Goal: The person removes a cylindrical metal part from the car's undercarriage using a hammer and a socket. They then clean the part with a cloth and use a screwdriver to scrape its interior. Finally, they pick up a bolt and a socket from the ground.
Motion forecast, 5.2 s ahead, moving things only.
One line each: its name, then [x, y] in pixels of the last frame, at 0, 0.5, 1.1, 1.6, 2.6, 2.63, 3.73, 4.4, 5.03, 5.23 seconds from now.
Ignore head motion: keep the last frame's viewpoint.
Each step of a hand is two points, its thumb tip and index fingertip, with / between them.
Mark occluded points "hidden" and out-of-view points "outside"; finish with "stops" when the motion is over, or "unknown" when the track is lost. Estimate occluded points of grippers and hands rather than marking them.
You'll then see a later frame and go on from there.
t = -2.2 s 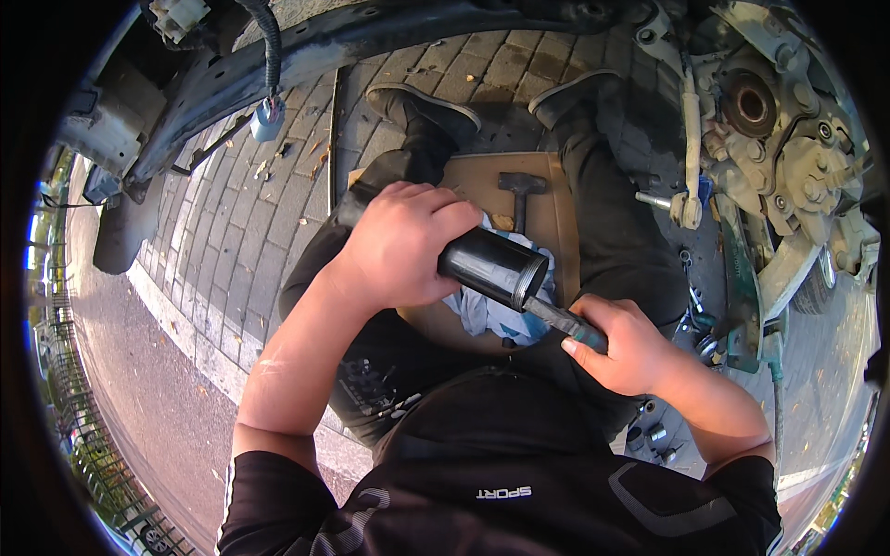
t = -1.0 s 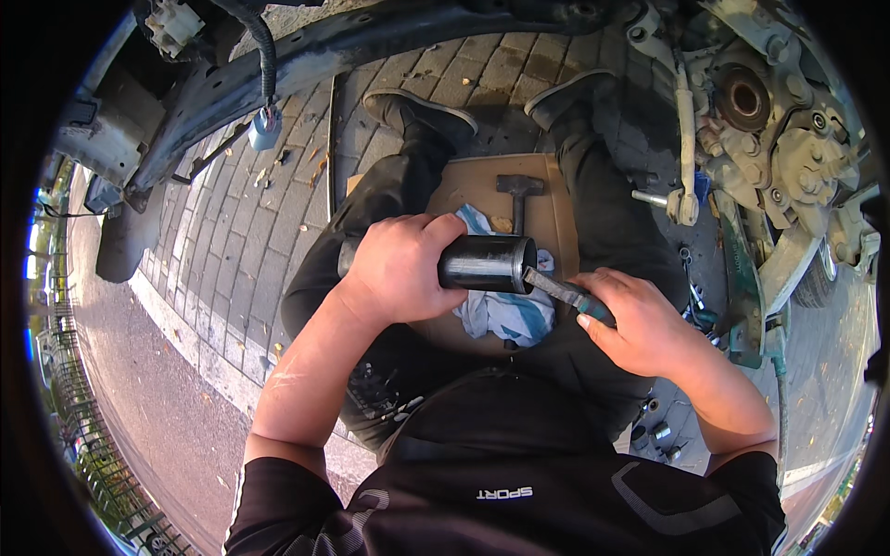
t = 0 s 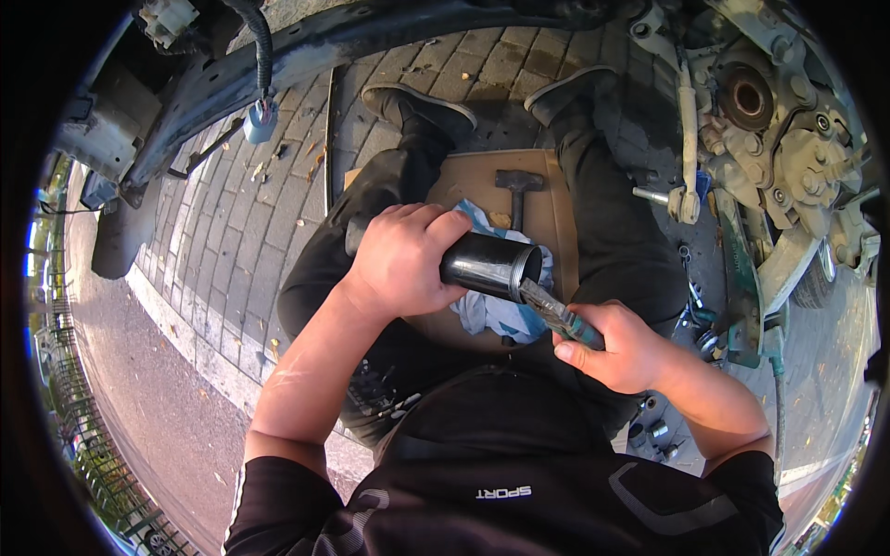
black metal tube with silver rim: [448, 256] [448, 251] [428, 238] [421, 243] [421, 239] [421, 239] [418, 235] [421, 238] [454, 234] [444, 249]
green-handled pliers: [565, 317] [562, 319] [563, 291] [568, 278] [560, 277] [560, 277] [554, 265] [557, 264] [577, 251] [577, 253]
left hand: [455, 275]/[464, 226] [455, 268]/[465, 223] [441, 258]/[449, 211] [442, 256]/[442, 211] [443, 253]/[439, 205] [443, 253]/[439, 206] [438, 253]/[429, 202] [442, 260]/[433, 209] [467, 274]/[463, 228] [474, 297]/[471, 244]
right hand: [555, 352]/[563, 344] [555, 364]/[547, 348] [581, 319]/[583, 278] [580, 305]/[592, 271] [561, 307]/[575, 286] [561, 306]/[575, 285] [555, 294]/[568, 259] [561, 290]/[575, 259] [554, 287]/[568, 273] [557, 293]/[564, 265]

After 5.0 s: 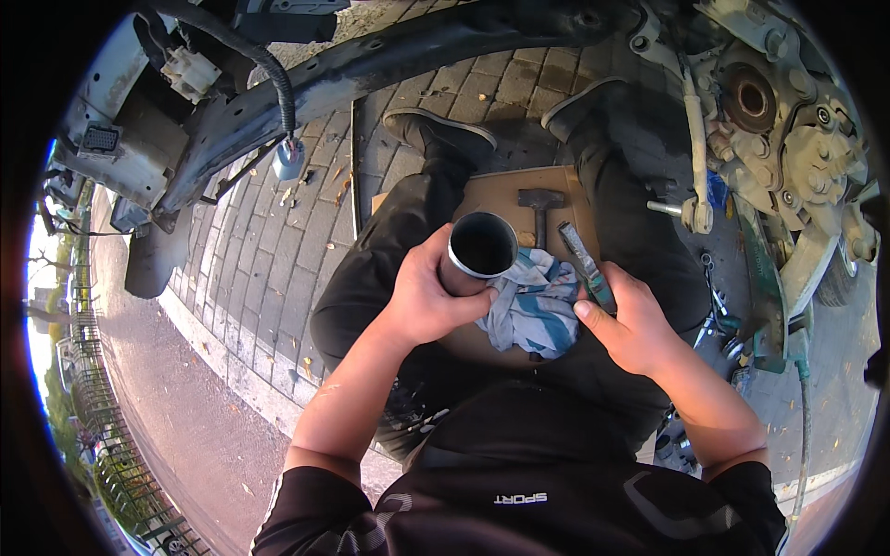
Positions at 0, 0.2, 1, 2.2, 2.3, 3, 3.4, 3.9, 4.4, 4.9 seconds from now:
black metal tube with silver rim: [477, 256] [469, 271] [486, 296] [504, 252] [505, 255] [517, 265] [512, 274] [531, 279] [532, 286] [535, 269]
green-handled pliers: [590, 270] [591, 271] [526, 251] [548, 259] stops
left hand: [491, 294]/[486, 250] [498, 316]/[494, 265] [505, 310]/[517, 283] [506, 234]/[505, 223] [507, 231]/[506, 218] [531, 253]/[515, 208] [543, 247]/[502, 216] [548, 243]/[525, 212] [539, 251]/[526, 220] [515, 268]/[532, 226]
right hand: [575, 304]/[589, 289] [578, 309]/[585, 281] [541, 280]/[549, 225] [495, 313]/[507, 261] [495, 318]/[501, 268] [510, 348]/[488, 288] [507, 340]/[480, 287] [540, 328]/[495, 304] [536, 337]/[493, 297] [511, 338]/[502, 298]

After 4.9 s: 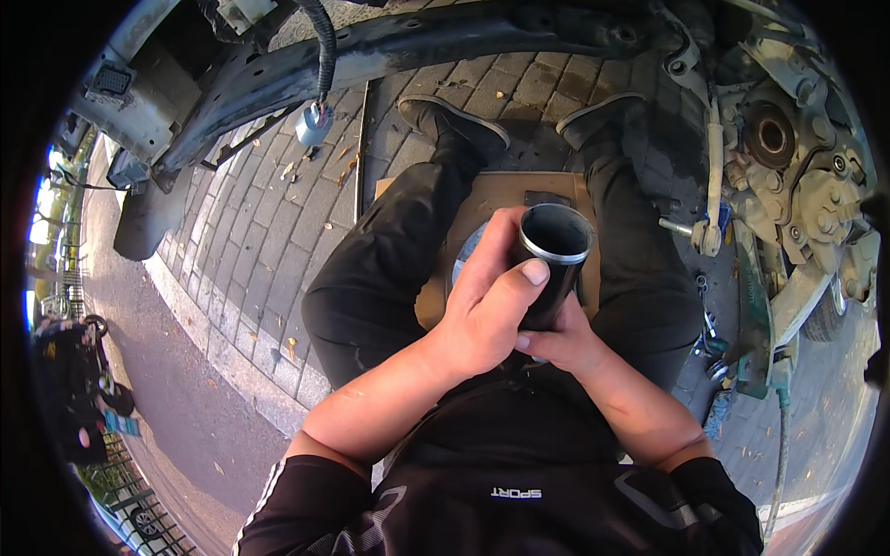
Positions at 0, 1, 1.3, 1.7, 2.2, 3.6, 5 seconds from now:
black metal tube with silver rim: [548, 271] [529, 282] [518, 278] [515, 284] [529, 301] [517, 279] [515, 277]
left hand: [535, 267]/[551, 228] [499, 277]/[540, 228] [481, 242]/[530, 219] [472, 240]/[530, 227] [551, 353]/[554, 273] [556, 276]/[544, 242] [554, 278]/[539, 255]
right hand: [515, 338]/[508, 297] [499, 341]/[526, 242] [495, 335]/[522, 252] [492, 334]/[520, 265] [493, 331]/[516, 265] [491, 332]/[504, 265] [494, 332]/[505, 263]

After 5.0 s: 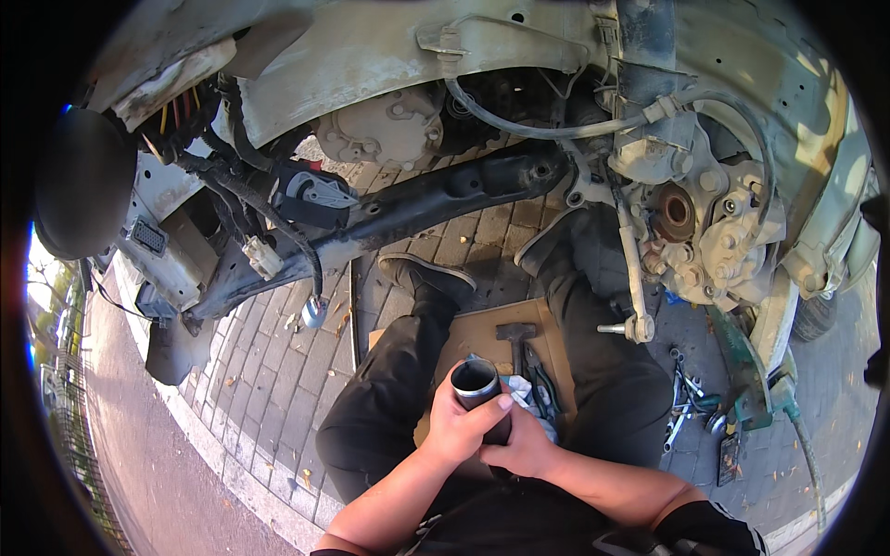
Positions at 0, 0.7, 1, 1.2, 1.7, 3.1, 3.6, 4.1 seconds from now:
black metal tube with silver rim: [484, 403] [475, 398] [473, 397] [482, 405] [475, 399] [293, 380] hidden hidden
left hand: [510, 399]/[497, 384] [494, 386]/[481, 370] [487, 382]/[474, 362] [492, 391]/[490, 369] [493, 384]/[485, 374] [305, 394]/[282, 381] [333, 404]/[317, 397] [330, 355]/[327, 348]
right hand: [477, 448]/[478, 392] [473, 439]/[491, 387] [478, 446]/[486, 413] [484, 460]/[476, 434] [476, 459]/[474, 437] [503, 444]/[507, 424] [506, 440]/[511, 423] [695, 411]/[698, 408]

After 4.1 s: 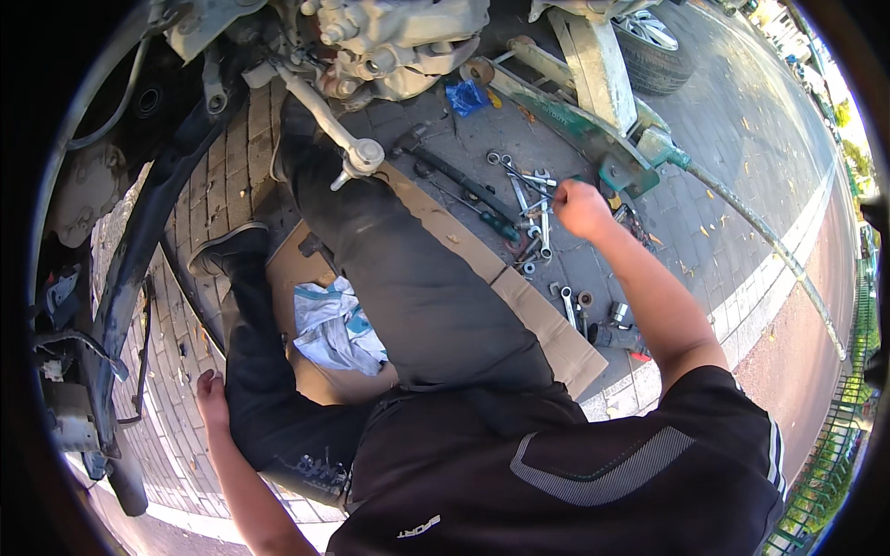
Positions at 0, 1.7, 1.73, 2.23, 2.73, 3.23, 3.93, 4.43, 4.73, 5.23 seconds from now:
brown cardboard sheet: [452, 264] [453, 258] [455, 258] [448, 268] [457, 274] [468, 266] [472, 267] [511, 245] stops
right hand: [556, 204]/[560, 199] [534, 327]/[538, 339] [532, 331]/[535, 347] [496, 333]/[474, 314] [553, 280]/[547, 271] [568, 355]/[560, 363] [581, 349]/[580, 342] [567, 252]/[573, 240] [552, 232]/[565, 214] [555, 220]/[565, 211]

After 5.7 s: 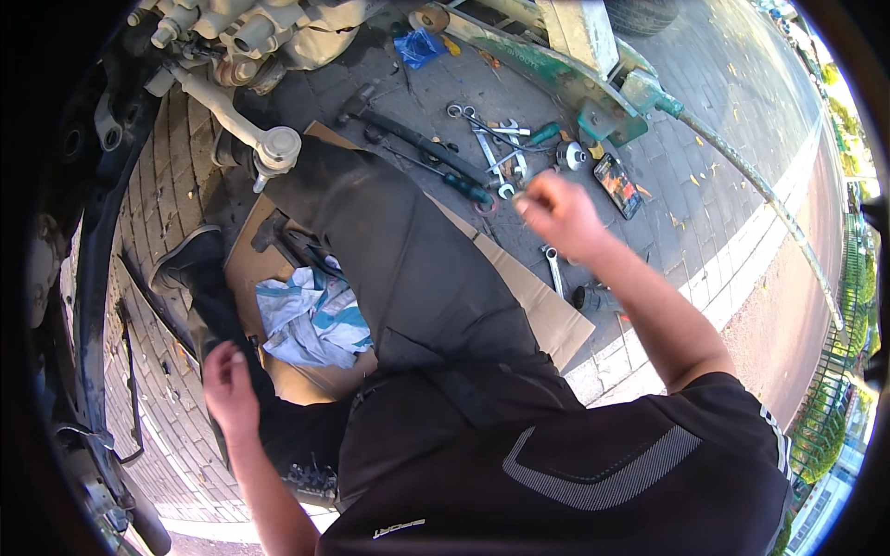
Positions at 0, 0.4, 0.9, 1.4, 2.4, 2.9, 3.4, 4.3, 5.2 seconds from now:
long steel flange bolt: [520, 203] [411, 300] [406, 309] [405, 308] [406, 310] [409, 294] [401, 294] [371, 307] [326, 341]
dark steel bolt: [555, 212] [555, 212] [523, 191] [509, 219] [498, 217] [498, 217] [498, 217] hidden hidden
small brass-coloured nut: hidden hidden hidden hidden hidden [479, 154] [426, 270] [370, 288] [327, 324]
left hand: [236, 354]/[229, 342] [411, 286]/[423, 303] [403, 297]/[420, 308] [404, 296]/[420, 309] [406, 298]/[421, 309] [410, 299]/[421, 307] [402, 300]/[414, 305] [376, 315]/[398, 311] [350, 332]/[337, 335]
right hand: [517, 206]/[532, 203] [458, 300]/[464, 280] [515, 192]/[529, 184] [515, 209]/[521, 202] [503, 147]/[499, 140] [487, 150]/[484, 152] [432, 272]/[413, 266] [382, 287]/[363, 276] [348, 357]/[331, 309]

